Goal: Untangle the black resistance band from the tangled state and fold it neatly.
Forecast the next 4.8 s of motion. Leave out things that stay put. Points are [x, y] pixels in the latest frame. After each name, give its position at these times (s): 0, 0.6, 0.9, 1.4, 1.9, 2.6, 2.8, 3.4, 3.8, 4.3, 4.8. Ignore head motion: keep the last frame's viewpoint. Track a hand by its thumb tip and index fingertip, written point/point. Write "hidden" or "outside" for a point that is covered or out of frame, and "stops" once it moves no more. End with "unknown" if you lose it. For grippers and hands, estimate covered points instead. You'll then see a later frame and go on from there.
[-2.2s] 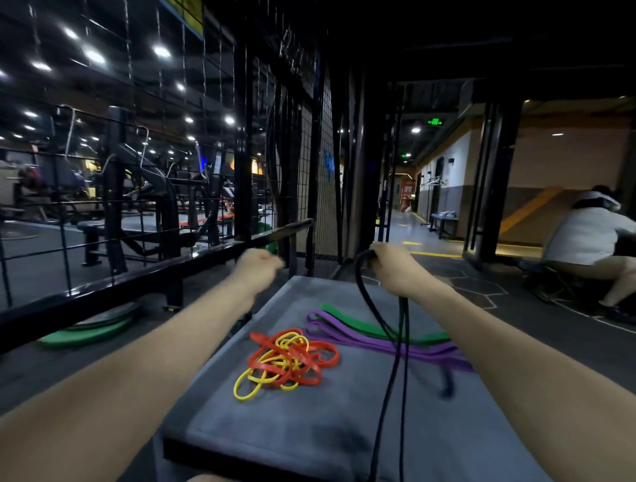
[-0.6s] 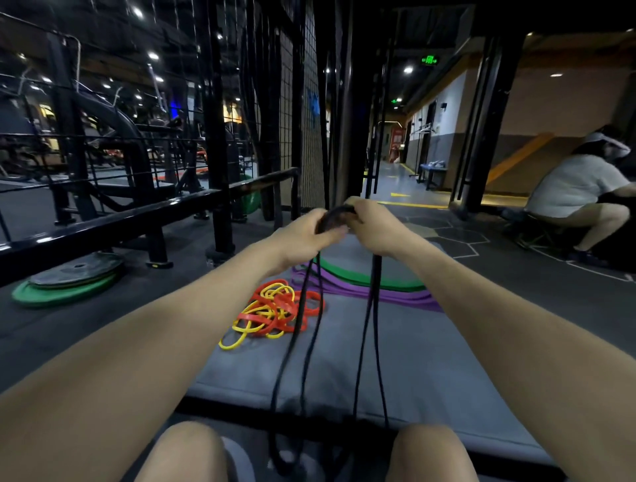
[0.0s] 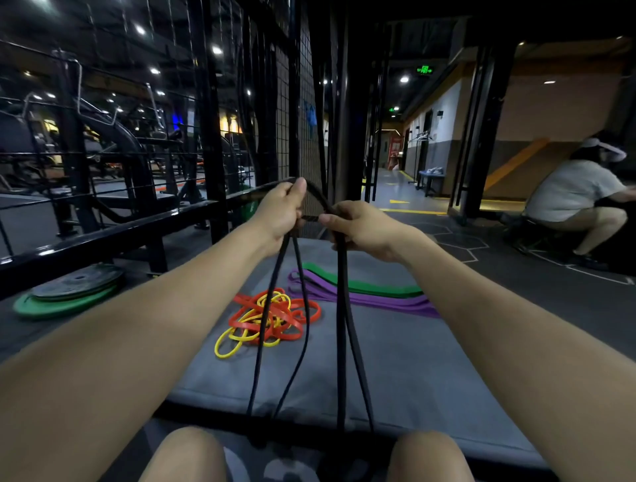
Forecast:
black resistance band: [333, 293] [324, 291] [323, 296] [316, 292] [321, 289] [324, 277] [325, 268] [322, 251] [358, 283] [372, 313] [370, 312]
left hand: [304, 179]/[309, 194] [294, 190]/[304, 209] [298, 188]/[307, 198] [296, 183]/[307, 194] [351, 205]/[351, 203] [347, 229]/[341, 225] [335, 270]/[330, 267] [290, 259]/[285, 256] [333, 284]/[328, 281] [366, 323]/[366, 310] [352, 317]/[357, 310]
right hand: [318, 217]/[325, 224] [328, 194]/[330, 210] [322, 193]/[327, 216] [326, 188]/[331, 193] [345, 151]/[343, 167] [385, 138]/[381, 151] [431, 142]/[424, 157] [416, 252]/[416, 252] [429, 292]/[432, 292] [474, 327]/[468, 328] [467, 322]/[477, 313]

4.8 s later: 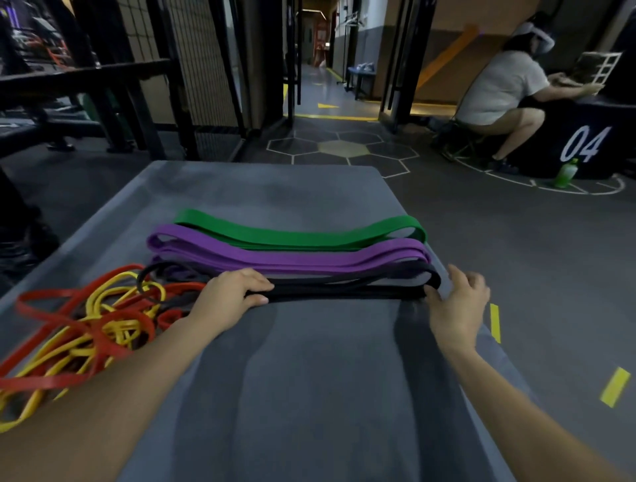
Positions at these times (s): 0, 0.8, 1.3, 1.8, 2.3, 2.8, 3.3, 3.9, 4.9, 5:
black resistance band: [293, 286] [297, 285] [301, 285] [303, 289] [305, 289] [312, 286] [312, 286] [311, 286] [303, 289] [303, 289]
red resistance band: [89, 328] [89, 328] [96, 342] [81, 357] [9, 385] [12, 357] stops
yellow resistance band: [94, 328] [94, 328] [99, 319] [84, 346] [54, 367] [56, 327] stops
left hand: [266, 297]/[273, 284] [238, 273]/[248, 270] [188, 283]/[156, 274] [158, 327]/[132, 295] [95, 314]/[85, 273] [167, 244]/[171, 255] [171, 286]/[159, 264] [147, 265]/[157, 245] [155, 338]/[151, 316] [148, 345]/[148, 323]
right hand: [434, 287]/[447, 270] [289, 289]/[288, 279] [290, 287]/[288, 278] [289, 288]/[288, 278] [289, 286]/[289, 278] [289, 287]/[287, 280] [288, 288]/[288, 280] [290, 288]/[288, 281] [289, 291]/[289, 286] [281, 295]/[286, 283]

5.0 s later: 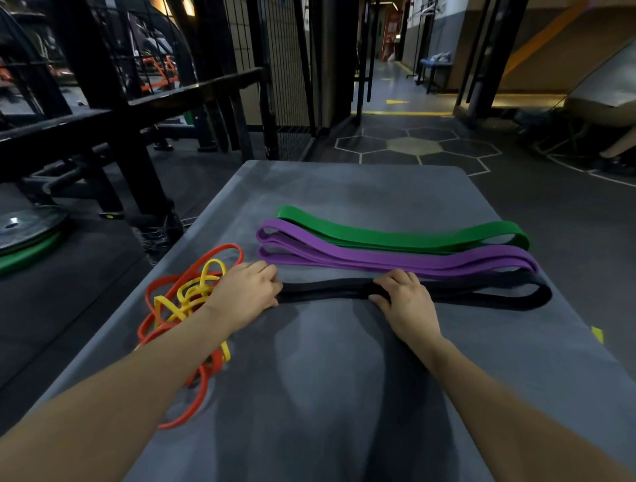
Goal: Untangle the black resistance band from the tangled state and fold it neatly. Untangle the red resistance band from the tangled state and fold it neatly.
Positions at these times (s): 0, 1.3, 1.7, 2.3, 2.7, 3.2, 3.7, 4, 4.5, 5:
black resistance band: [397, 289] [392, 286] [393, 286] [393, 287] [388, 286] [378, 285] [371, 285] [369, 284] [391, 285] [415, 291]
red resistance band: [191, 328] [191, 328] [191, 328] [191, 328] [191, 328] [191, 328] [191, 328] [191, 328] [191, 328] [145, 358]
left hand: [259, 323]/[260, 304] [265, 301]/[275, 284] [287, 261]/[291, 259] [289, 281]/[296, 277] [282, 260]/[292, 256] [372, 281]/[376, 273] [367, 281]/[377, 273] [368, 279]/[375, 268] [324, 279]/[328, 252] [176, 341]/[165, 313]
right hand: [374, 293]/[378, 281] [382, 296]/[378, 286] [377, 283]/[373, 276] [382, 298]/[376, 287] [381, 305]/[377, 293] [388, 287]/[385, 282] [538, 312]/[527, 306] [530, 331]/[527, 324] [418, 296]/[409, 276] [222, 328]/[242, 303]

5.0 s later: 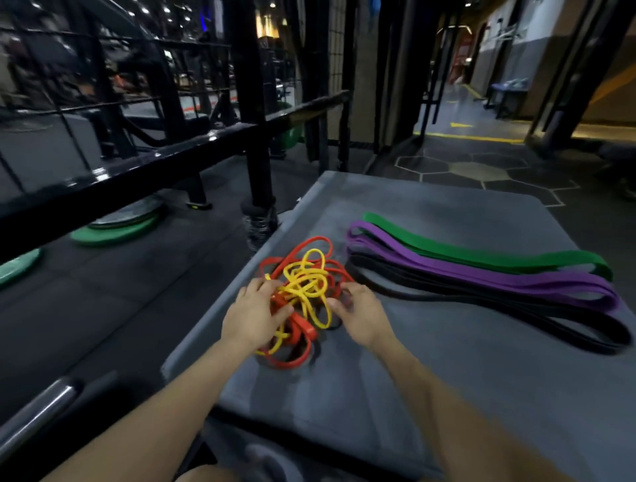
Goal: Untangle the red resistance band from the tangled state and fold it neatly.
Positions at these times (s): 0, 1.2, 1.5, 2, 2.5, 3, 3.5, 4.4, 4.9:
red resistance band: [300, 303] [277, 308] [260, 299] [277, 308] [289, 312] [303, 323] [307, 312] [317, 322] [321, 332]
yellow resistance band: [304, 286] [298, 294] [301, 269] [316, 273] [325, 272] [317, 280] [317, 263] [314, 272] [338, 308]
left hand: [291, 305]/[281, 283] [258, 336]/[245, 320] [228, 300]/[232, 286] [280, 268]/[260, 243] [312, 229]/[311, 232] [320, 233]/[329, 225] [315, 192]/[319, 188] [264, 262]/[263, 239] [340, 332]/[318, 308]
right hand: [327, 301]/[339, 286] [289, 312]/[296, 292] [308, 240]/[309, 245] [331, 226]/[331, 239] [359, 254]/[357, 257] [345, 232]/[350, 243] [361, 224]/[343, 216] [357, 220]/[366, 237] [368, 235]/[361, 248]

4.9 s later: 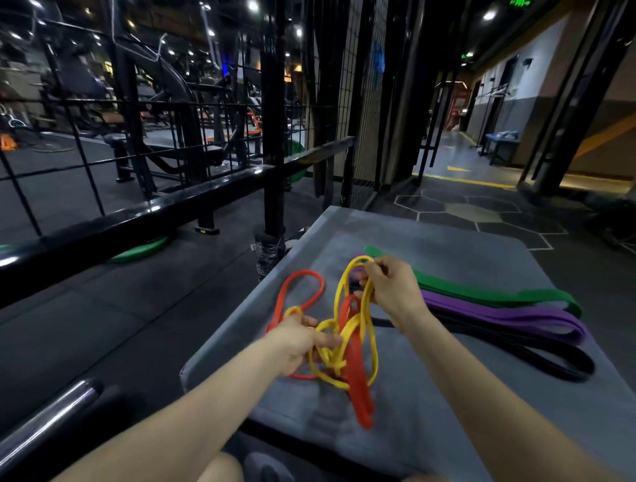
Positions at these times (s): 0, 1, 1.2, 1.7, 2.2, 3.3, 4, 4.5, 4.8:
red resistance band: [328, 343] [303, 350] [313, 343] [305, 341] [315, 334] [331, 353] [325, 347] [320, 346] [297, 337]
yellow resistance band: [340, 328] [300, 315] [317, 312] [310, 295] [335, 302] [348, 263] [331, 249] [329, 192] [314, 251]
left hand: [342, 346]/[324, 325] [287, 267]/[295, 267] [286, 291]/[284, 303] [265, 235]/[268, 261] [254, 240]/[263, 264] [271, 187]/[285, 204] [303, 332]/[298, 322] [290, 353]/[292, 346] [256, 298]/[259, 292]
right hand: [368, 266]/[362, 276] [315, 334]/[317, 327] [350, 272]/[351, 275] [357, 293]/[368, 294] [408, 275]/[413, 273] [350, 261]/[371, 274] [343, 196]/[339, 210] [338, 167]/[334, 180] [321, 210]/[322, 223]

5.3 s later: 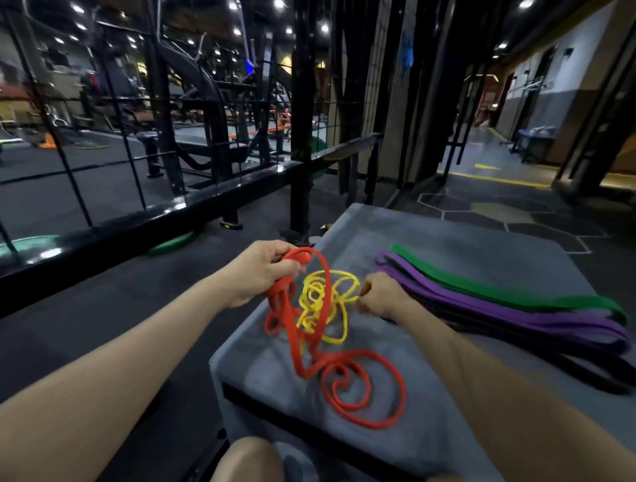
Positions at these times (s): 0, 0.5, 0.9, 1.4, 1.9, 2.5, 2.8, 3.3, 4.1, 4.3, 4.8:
red resistance band: [318, 348] [328, 378] [397, 335] [541, 285] [557, 366] [561, 366] [557, 363] [535, 359] [525, 341] [524, 345] [521, 368]
left hand: [297, 268]/[306, 266] [315, 310]/[319, 310] [364, 220]/[365, 226] [500, 231]/[496, 205] [506, 202]/[499, 199] [466, 168]/[472, 159] [444, 142]/[453, 144] [432, 182]/[441, 166] [320, 153]/[323, 160] [314, 187]/[315, 191] [293, 209]/[291, 208]
right hand: [359, 307]/[363, 310] [353, 409]/[358, 405] [443, 247]/[447, 251] [590, 131]/[584, 132] [538, 170]/[519, 177] [531, 161]/[528, 173] [517, 190]/[520, 201] [530, 194]/[539, 199] [561, 241]/[545, 249] [562, 225]/[547, 231] [526, 250]/[521, 248]

